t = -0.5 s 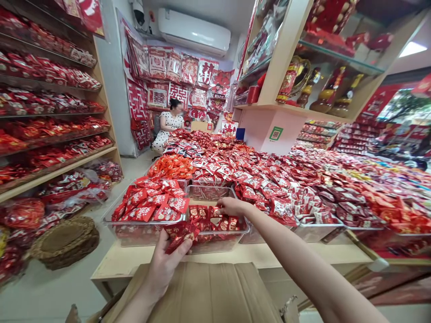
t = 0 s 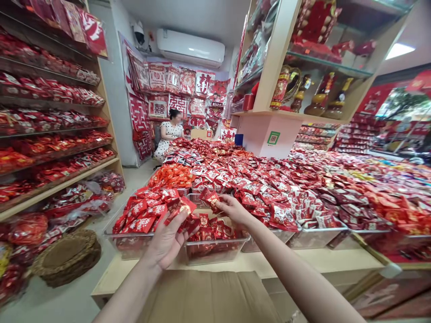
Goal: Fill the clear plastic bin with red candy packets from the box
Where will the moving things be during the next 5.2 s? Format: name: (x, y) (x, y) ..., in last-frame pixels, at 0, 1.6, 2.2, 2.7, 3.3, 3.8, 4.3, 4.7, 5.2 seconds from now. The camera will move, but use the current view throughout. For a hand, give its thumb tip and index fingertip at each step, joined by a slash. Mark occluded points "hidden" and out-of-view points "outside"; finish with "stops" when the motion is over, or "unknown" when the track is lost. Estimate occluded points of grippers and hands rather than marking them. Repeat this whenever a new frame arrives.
bunch of red candy packets: (183, 216) (189, 211) (191, 211) (191, 211) (191, 211) (191, 212) (191, 211) (182, 209) (184, 211)
red candy packet: (212, 200) (212, 214) (211, 215) (211, 211) (210, 210) hidden hidden hidden hidden
left hand: (188, 212)/(186, 205) (195, 212)/(189, 204) (196, 213)/(190, 206) (197, 213)/(190, 205) (197, 214)/(191, 206) (197, 215)/(191, 208) (198, 215)/(191, 207) (181, 206)/(178, 200) (185, 207)/(182, 200)
right hand: (215, 203)/(212, 202) (212, 212)/(216, 212) (212, 219)/(213, 217) (217, 218)/(216, 215) stops

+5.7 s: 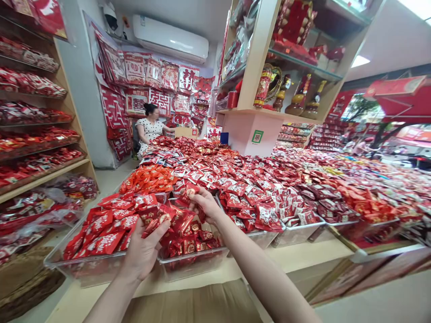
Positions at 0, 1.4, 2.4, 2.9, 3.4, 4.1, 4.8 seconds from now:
bunch of red candy packets: (167, 221) (163, 230) (171, 240) (173, 239) (175, 237) (175, 244) (177, 248)
red candy packet: (191, 193) (190, 201) (185, 206) (184, 203) (184, 199) (186, 200) (176, 209)
left hand: (169, 221)/(160, 211) (172, 232)/(161, 221) (180, 249)/(166, 233) unknown
right hand: (188, 199)/(187, 196) (189, 203)/(192, 187) (184, 210)/(183, 196) (180, 211)/(180, 196) (182, 206)/(184, 192) (184, 205)/(187, 191) (176, 216)/(178, 203)

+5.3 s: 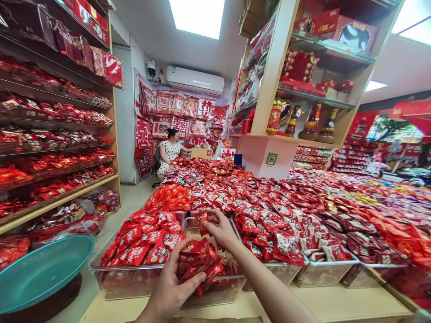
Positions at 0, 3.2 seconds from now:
bunch of red candy packets: (199, 261) (154, 322)
left hand: (204, 268)/(192, 240) outside/(153, 307)
right hand: (202, 224)/(205, 214) (223, 253)/(219, 252)

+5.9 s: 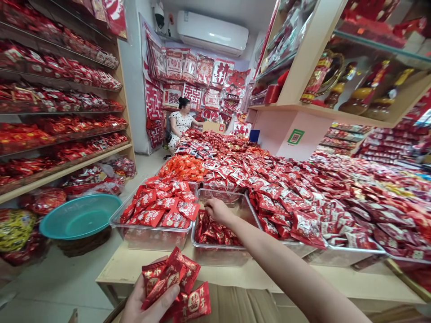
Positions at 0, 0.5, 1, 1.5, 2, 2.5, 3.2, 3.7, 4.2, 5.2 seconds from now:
bunch of red candy packets: hidden hidden (171, 277) (169, 277) (169, 278) (170, 278) (170, 278) (171, 277) (172, 278) (163, 283)
right hand: (207, 210)/(202, 211) (204, 221)/(208, 216) (212, 218)/(220, 214) (219, 225)/(218, 221) (218, 220)/(215, 206) (219, 217)/(211, 212) (210, 223)/(213, 219) (210, 224)/(216, 209) (215, 215)/(209, 215) (200, 320)/(201, 276)

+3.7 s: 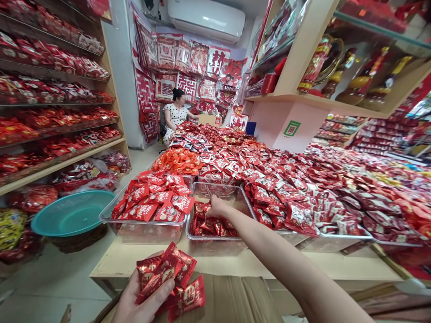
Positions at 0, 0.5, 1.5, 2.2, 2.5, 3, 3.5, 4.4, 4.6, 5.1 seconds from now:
bunch of red candy packets: (164, 271) (165, 271) (156, 277) (158, 275) stops
red candy packet: (188, 297) (188, 297) (184, 299) (218, 203) (225, 205) hidden hidden hidden hidden hidden
left hand: (173, 278)/(161, 256) (173, 277)/(163, 258) (161, 279)/(157, 256) (164, 276)/(158, 259) (164, 279)/(159, 260) stops
right hand: (205, 218)/(211, 202) (211, 209)/(204, 209) (194, 311)/(195, 269) (221, 204)/(217, 203) (226, 207)/(222, 207) (208, 215)/(211, 211) (216, 208)/(220, 205) (218, 211)/(215, 212) (217, 209)/(216, 207) (218, 216)/(216, 212)

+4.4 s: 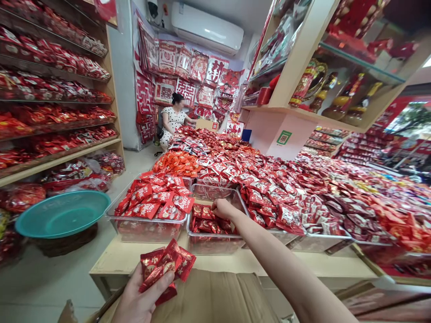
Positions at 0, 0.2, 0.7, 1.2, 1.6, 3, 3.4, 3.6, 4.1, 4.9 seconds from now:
right hand: (215, 212)/(213, 213) (214, 210)/(214, 209) (216, 217)/(213, 213) (214, 208)/(217, 208) (211, 210)/(217, 214) (220, 214)/(221, 209) (222, 209)/(221, 209) (218, 210)/(220, 208) (217, 211)/(221, 208) (208, 214)/(212, 209)

